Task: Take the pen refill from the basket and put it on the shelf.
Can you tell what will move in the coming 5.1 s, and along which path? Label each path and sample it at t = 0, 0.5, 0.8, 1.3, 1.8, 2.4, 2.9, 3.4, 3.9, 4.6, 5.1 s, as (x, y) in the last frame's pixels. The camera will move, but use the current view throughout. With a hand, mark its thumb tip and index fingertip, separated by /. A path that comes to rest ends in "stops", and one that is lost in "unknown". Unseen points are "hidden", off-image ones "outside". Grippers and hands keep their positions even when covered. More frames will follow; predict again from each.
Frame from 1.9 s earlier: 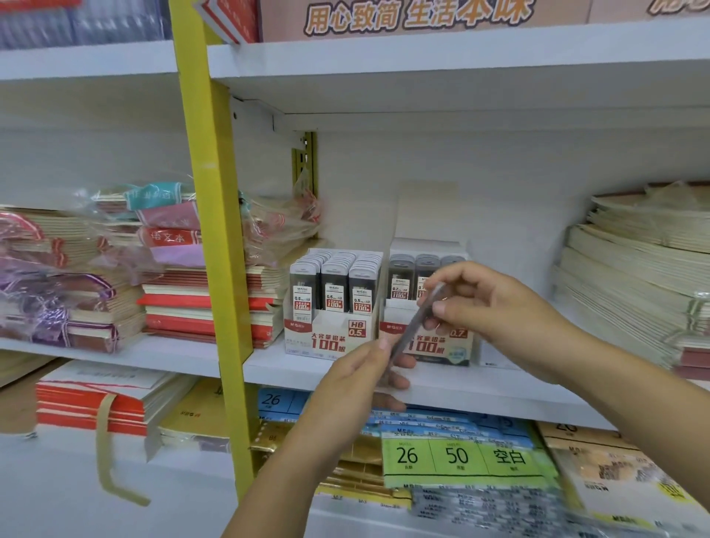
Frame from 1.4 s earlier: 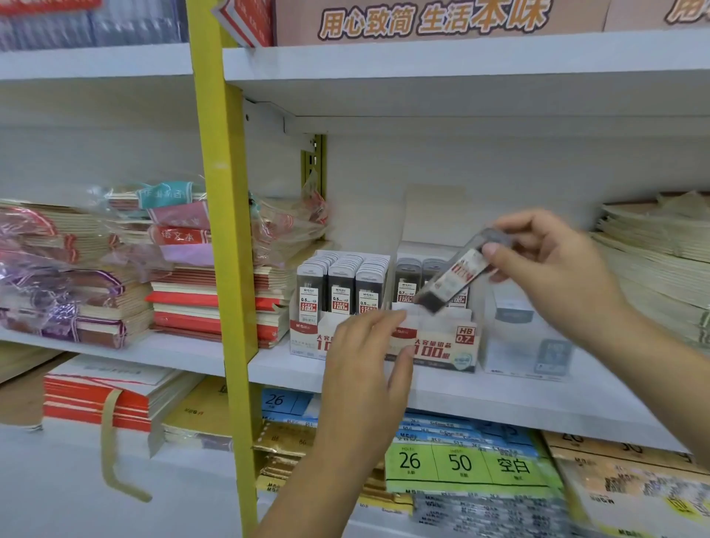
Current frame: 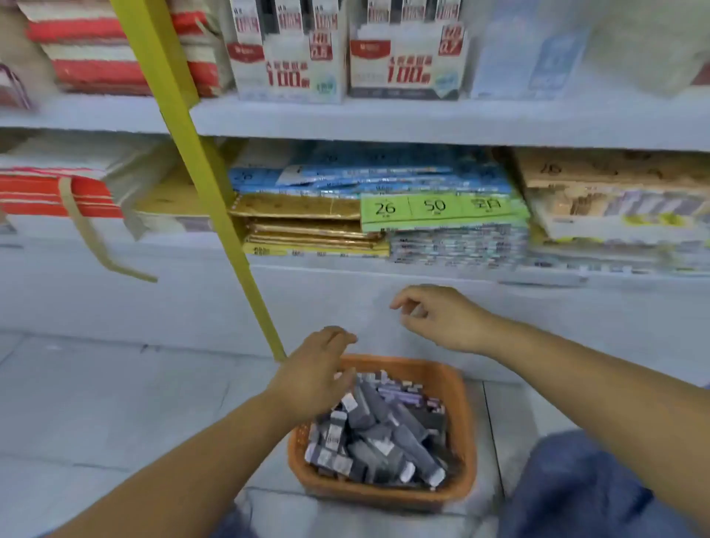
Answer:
bunch of grey lead cases: hidden (337, 438) (347, 398) (357, 408) (339, 388) (354, 290) (336, 185) (304, 193) (310, 193) (306, 180) (230, 136)
bunch of grey lead cases: hidden (408, 423) (401, 427) (414, 415) (423, 391) (406, 235) (381, 199) hidden hidden hidden hidden
clear case of pencil leads: hidden hidden hidden hidden hidden hidden hidden (415, 195) (393, 204) (392, 144) outside
left hand: (354, 362)/(356, 331) (352, 452)/(328, 422) (362, 400)/(331, 389) (349, 413)/(347, 402) (344, 386)/(350, 378) (383, 272)/(382, 277) (374, 166)/(380, 158) (320, 166)/(319, 163) (340, 167)/(325, 154) (334, 159)/(314, 141) (248, 103)/(230, 94)
right hand: (400, 316)/(389, 308) (399, 445)/(412, 404) (390, 448)/(402, 425) (407, 422)/(407, 410) (414, 388)/(414, 377) (396, 230)/(394, 208) (357, 201)/(351, 148) (387, 160)/(366, 148) (374, 187)/(353, 144) (429, 123)/(433, 102) outside

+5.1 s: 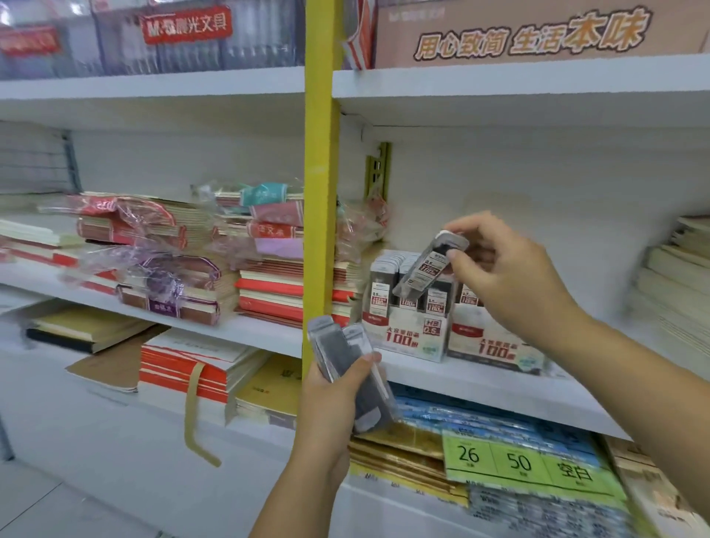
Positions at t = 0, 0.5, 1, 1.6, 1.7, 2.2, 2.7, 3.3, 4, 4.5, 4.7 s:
bunch of grey lead cases: (351, 374) (337, 367) (350, 370) (341, 377) (338, 376) (383, 348) (422, 348) (430, 352) (417, 343) (441, 349) (435, 346)
clear case of pencil leads: (429, 267) (400, 280) (410, 283) stops
clear case of pencil leads: hidden hidden (386, 366) (401, 348) (397, 346) (518, 251) (522, 293) (540, 285) hidden hidden hidden
clear case of pencil leads: hidden hidden hidden hidden hidden hidden hidden (470, 350) (483, 315) (536, 284) (527, 293)
left hand: (372, 355)/(356, 340) (347, 347)/(324, 329) (379, 357)/(369, 334) (373, 366)/(352, 342) (370, 363)/(349, 340) (412, 341)/(400, 324) (451, 345)/(442, 326) (464, 345)/(466, 334) (452, 338)/(447, 327) (452, 342)/(464, 342) (447, 338)/(456, 331)
right hand: (447, 253)/(439, 238) (379, 272)/(376, 257) (381, 323)/(371, 314) (416, 323)/(399, 300) (411, 322)/(398, 300) (528, 232)/(529, 215) (518, 270)/(522, 266) (474, 319)/(462, 311) (505, 295)/(500, 267) (542, 265)/(541, 256) (524, 268)/(526, 269)

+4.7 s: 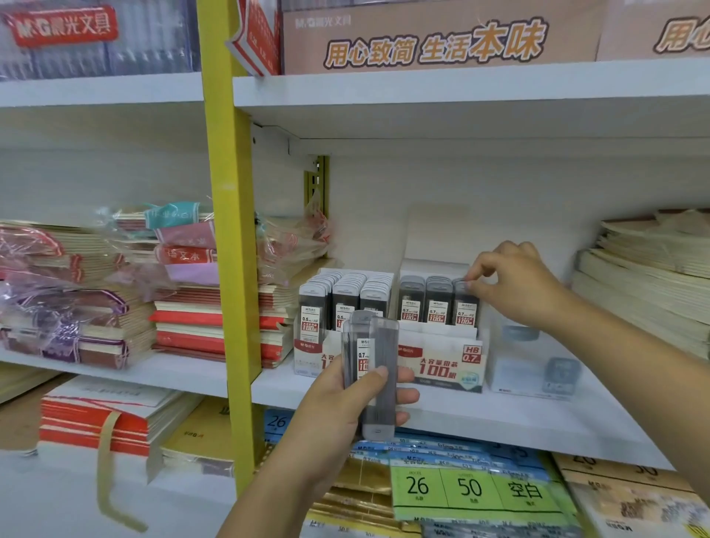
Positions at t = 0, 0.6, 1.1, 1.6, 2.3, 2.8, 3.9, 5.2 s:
bunch of grey lead cases: (371, 374) (375, 384) (315, 366) (345, 370) (353, 367) (374, 386) (347, 377) hidden
clear case of pencil leads: hidden (407, 386) (405, 375) (468, 295) (463, 305) (470, 303) hidden hidden
clear case of pencil leads: hidden hidden hidden hidden (360, 363) (396, 379) (456, 287) (410, 308)
left hand: (382, 363)/(392, 355) (397, 373)/(414, 367) (364, 380)/(346, 363) (363, 362)/(373, 361) (365, 356)/(374, 339) (401, 373)/(408, 364) (351, 351)/(368, 347) (364, 359)/(377, 351)
right hand: (462, 281)/(464, 281) (409, 350)/(401, 326) (421, 385)/(407, 353) (469, 282)/(471, 250) (456, 277)/(461, 276) (396, 344)/(385, 314) (462, 262)/(451, 247) (403, 291)/(389, 280)

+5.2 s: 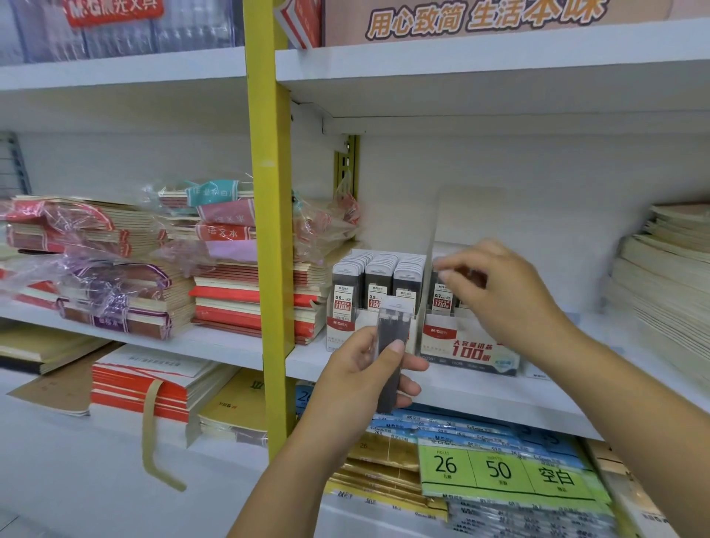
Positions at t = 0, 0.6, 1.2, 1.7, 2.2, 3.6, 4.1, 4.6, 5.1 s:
clear case of pencil leads: (389, 355) (426, 340) (409, 267) (371, 291) (378, 290) stops
left hand: (399, 337)/(412, 330) (416, 359)/(420, 336) (356, 335)/(334, 298) (353, 346)/(325, 306) (377, 516)/(379, 471) outside outside outside outside
right hand: (439, 271)/(425, 260) (451, 317)/(443, 294) (430, 253)/(437, 234) (341, 273)/(341, 261) (421, 478)/(408, 478) outside outside outside outside

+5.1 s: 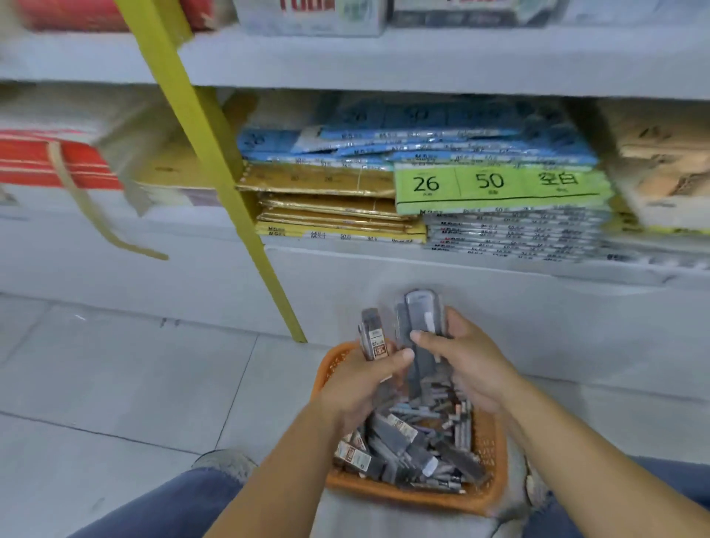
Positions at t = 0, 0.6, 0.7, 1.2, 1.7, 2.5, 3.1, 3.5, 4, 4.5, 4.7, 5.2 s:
bunch of grey lead cases: (376, 346) (347, 185) (345, 140) (336, 90) (327, 67) outside (290, 5) (281, 8) outside (314, 39) (322, 51) (313, 52)
bunch of grey lead cases: (422, 338) (434, 139) (451, 77) hidden hidden hidden hidden hidden hidden hidden hidden hidden
clear case of pencil leads: hidden hidden hidden (512, 5) outside outside outside hidden hidden hidden hidden hidden
clear case of pencil leads: hidden hidden hidden (385, 34) (376, 1) outside outside outside outside outside stops
left hand: (419, 358)/(414, 356) (413, 184)/(394, 156) (415, 140)/(387, 118) (376, 106)/(348, 86) (366, 79)/(340, 51) (343, 23)/outside outside outside outside (404, 3)/(387, 39) (415, 3)/(397, 51) (369, 36)/(364, 42)
right hand: (410, 337)/(409, 317) (393, 144)/(422, 52) (411, 71)/outside outside outside outside outside outside outside outside outside outside

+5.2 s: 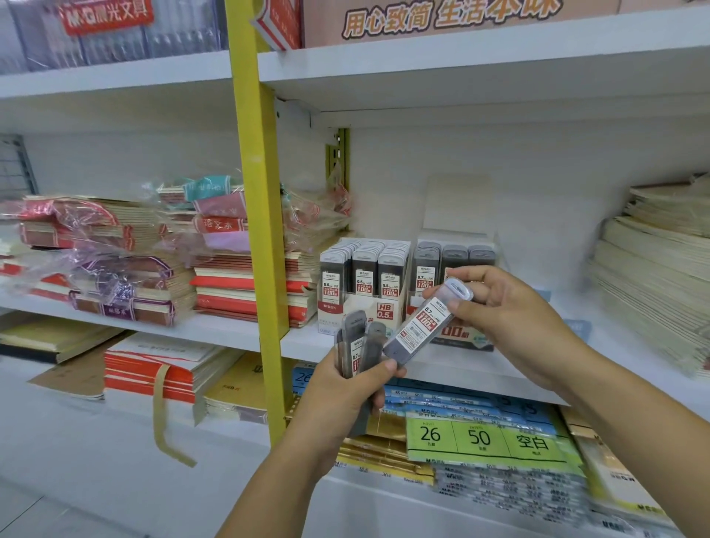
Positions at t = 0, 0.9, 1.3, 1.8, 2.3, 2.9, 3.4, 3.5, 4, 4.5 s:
bunch of grey lead cases: (359, 361) (356, 350) (369, 364) (373, 371) (364, 358) (366, 351) (373, 367) (368, 365) (369, 357) (371, 358)
clear case of pencil leads: (426, 323) (419, 274) stops
clear case of pencil leads: hidden hidden (393, 367) (426, 346) (471, 245) (451, 274) (455, 258) hidden hidden hidden
clear case of pencil leads: hidden hidden hidden hidden hidden (374, 333) (410, 329) (443, 276) (460, 274) (453, 275)
left hand: (391, 360)/(388, 355) (379, 351)/(391, 349) (400, 355)/(409, 339) (405, 366)/(408, 357) (385, 339)/(392, 355) (392, 333)/(402, 345) (410, 342)/(420, 364) (409, 344)/(408, 360) (382, 340)/(392, 334) (385, 341)/(391, 326)
right hand: (443, 298)/(440, 277) (425, 259)/(421, 244) (398, 319)/(384, 287) (437, 313)/(433, 289) (485, 222)/(493, 203) (450, 252)/(445, 237) (419, 297)/(415, 281) (463, 249)/(465, 236) (465, 254)/(468, 234) (461, 259)/(453, 239)

